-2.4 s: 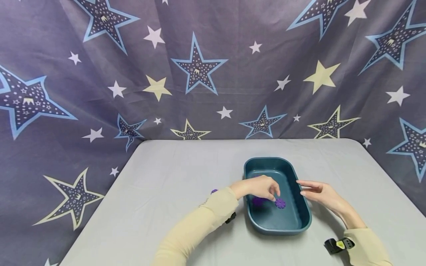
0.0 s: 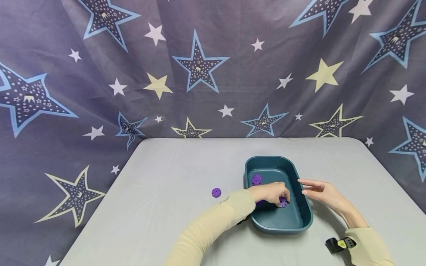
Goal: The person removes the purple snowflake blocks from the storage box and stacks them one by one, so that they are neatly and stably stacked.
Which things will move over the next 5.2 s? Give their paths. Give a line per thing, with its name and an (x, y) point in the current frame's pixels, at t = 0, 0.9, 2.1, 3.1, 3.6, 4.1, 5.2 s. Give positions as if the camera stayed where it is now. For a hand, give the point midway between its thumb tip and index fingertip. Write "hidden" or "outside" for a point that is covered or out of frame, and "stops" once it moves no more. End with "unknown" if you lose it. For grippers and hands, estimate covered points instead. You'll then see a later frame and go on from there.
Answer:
purple snowflake block: (283, 202) (279, 201) (263, 189) (232, 184) (222, 186) (217, 189) (216, 192)
left hand: (279, 204) (275, 196) (259, 184) (226, 180) (216, 182) (212, 185) (211, 187)

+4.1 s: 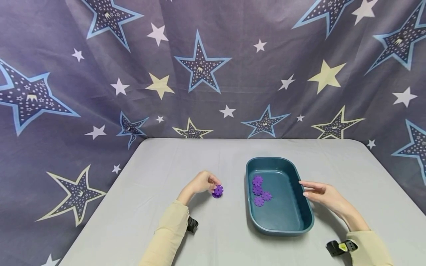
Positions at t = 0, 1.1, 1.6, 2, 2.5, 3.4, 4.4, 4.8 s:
left hand: (213, 185) (212, 188) (213, 181) (224, 178) (240, 178) (265, 187) (266, 196) (265, 198)

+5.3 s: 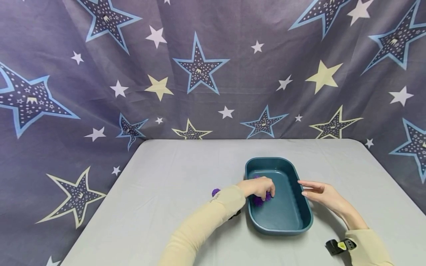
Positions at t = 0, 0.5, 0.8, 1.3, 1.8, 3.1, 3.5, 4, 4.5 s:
purple snowflake block: (268, 197) (268, 196) (268, 196) (268, 198) (268, 194) (236, 185) (227, 186) (219, 188) (216, 190)
left hand: (264, 198) (264, 198) (263, 196) (264, 191) (265, 189) (230, 180) (221, 181) (214, 184) (211, 186)

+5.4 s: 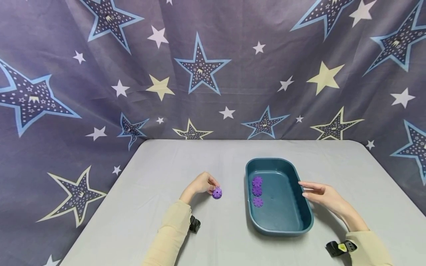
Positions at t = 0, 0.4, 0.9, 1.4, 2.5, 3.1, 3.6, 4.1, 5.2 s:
left hand: (212, 188) (214, 183) (232, 183) (247, 185) (260, 198) (257, 202) (256, 203) (254, 203) (256, 200)

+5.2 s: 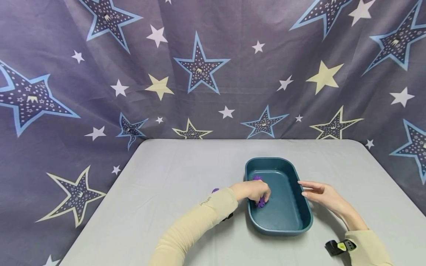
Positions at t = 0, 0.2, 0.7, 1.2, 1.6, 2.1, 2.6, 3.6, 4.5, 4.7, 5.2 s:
purple snowflake block: (261, 202) (261, 202) (263, 203) (263, 199) (260, 193) (252, 188) (241, 187) (219, 190) (216, 192) stops
left hand: (256, 200) (258, 198) (260, 197) (260, 193) (256, 188) (248, 183) (236, 182) (215, 186) stops

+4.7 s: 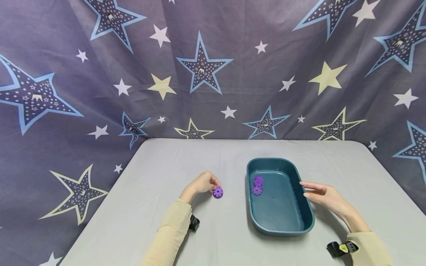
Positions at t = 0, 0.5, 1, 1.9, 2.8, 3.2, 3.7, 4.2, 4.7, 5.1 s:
left hand: (213, 187) (214, 185) (223, 180) (255, 181) (257, 192) stops

